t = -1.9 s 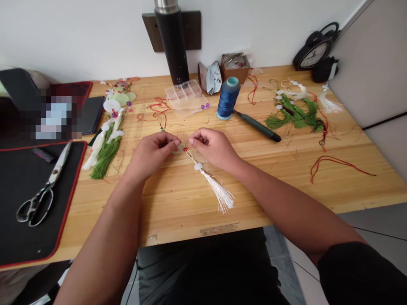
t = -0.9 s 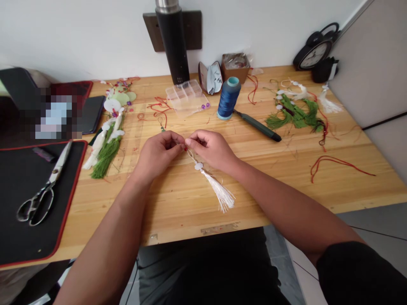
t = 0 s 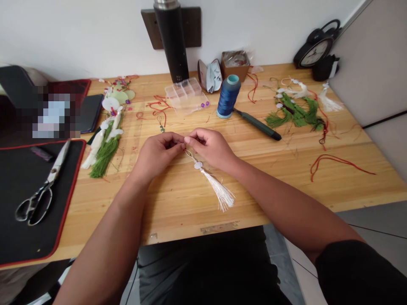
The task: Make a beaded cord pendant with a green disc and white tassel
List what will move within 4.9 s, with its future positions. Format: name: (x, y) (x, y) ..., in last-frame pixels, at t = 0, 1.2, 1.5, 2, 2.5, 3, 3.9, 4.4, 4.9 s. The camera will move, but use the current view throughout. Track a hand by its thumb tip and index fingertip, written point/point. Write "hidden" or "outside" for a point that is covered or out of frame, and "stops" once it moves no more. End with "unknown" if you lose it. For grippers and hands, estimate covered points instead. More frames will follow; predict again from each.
right hand: (182, 138)/(188, 146) (184, 143)/(185, 141) (185, 142)/(186, 142) (187, 142)/(187, 143) (187, 142)/(189, 144) (189, 141)/(191, 142) (186, 142)/(188, 144) (183, 146)/(185, 147) (182, 144)/(185, 147)

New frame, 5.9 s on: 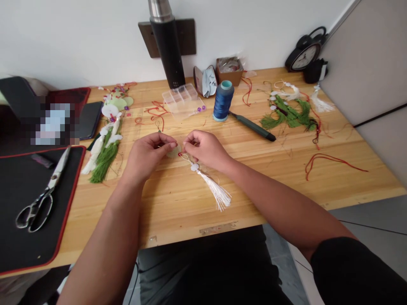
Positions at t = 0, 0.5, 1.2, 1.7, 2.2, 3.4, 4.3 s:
left hand: (176, 145)/(174, 144) (176, 145)/(174, 143) (179, 148)/(180, 147) (181, 147)/(180, 147) (184, 148)/(180, 142) (181, 152)/(177, 129) (179, 148)/(176, 128)
right hand: (184, 145)/(186, 146) (184, 144)/(188, 146) (182, 147)/(185, 149) (182, 147)/(185, 148) (181, 145)/(184, 147) (184, 150)/(177, 148) (181, 151)/(181, 154)

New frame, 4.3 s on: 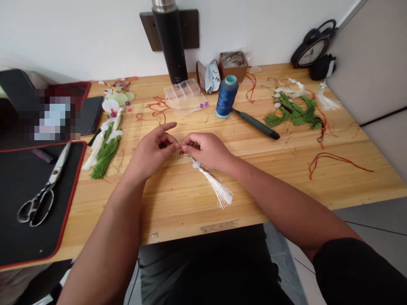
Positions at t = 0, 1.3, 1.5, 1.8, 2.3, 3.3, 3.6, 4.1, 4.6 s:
left hand: (181, 145)/(177, 125) (183, 146)/(180, 127) (183, 146)/(180, 127) (185, 146)/(180, 126) (184, 147)/(181, 128) (167, 152)/(173, 140) (165, 151)/(169, 140) (165, 152)/(171, 141) (165, 153)/(173, 142)
right hand: (182, 148)/(183, 151) (178, 149)/(183, 151) (179, 148)/(183, 153) (181, 146)/(183, 152) (184, 143)/(184, 149) (192, 140)/(193, 145) stops

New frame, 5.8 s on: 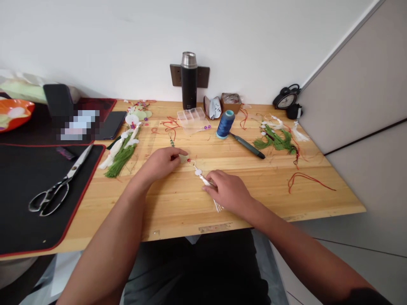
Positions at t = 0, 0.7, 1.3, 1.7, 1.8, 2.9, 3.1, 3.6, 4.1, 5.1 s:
left hand: (179, 159)/(186, 154) (179, 155)/(186, 153) (179, 154)/(184, 151) (177, 151)/(183, 149) (177, 151)/(183, 149) (184, 154)/(190, 151) (184, 154)/(189, 151) (185, 154)/(190, 152) (190, 158)/(194, 156) (186, 156)/(190, 155)
right hand: (205, 187)/(208, 183) (214, 189)/(213, 191) (210, 175)/(209, 176) (203, 158)/(196, 158) (201, 160)/(195, 158) (201, 155)/(199, 156) (202, 157)/(199, 158) (201, 160)/(200, 161) (200, 157)/(198, 157) (200, 162)/(198, 165)

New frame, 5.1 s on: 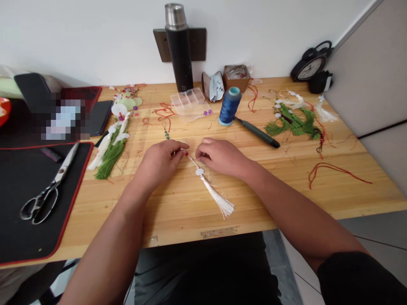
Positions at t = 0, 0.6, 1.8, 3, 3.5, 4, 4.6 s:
left hand: (182, 151)/(188, 149) (187, 154)/(192, 152) (188, 149)/(185, 149) (184, 145)/(183, 144) (174, 142)/(175, 139) (176, 154)/(177, 149) (177, 150)/(178, 152)
right hand: (200, 156)/(198, 160) (196, 152)/(196, 153) (187, 152)/(187, 149) stops

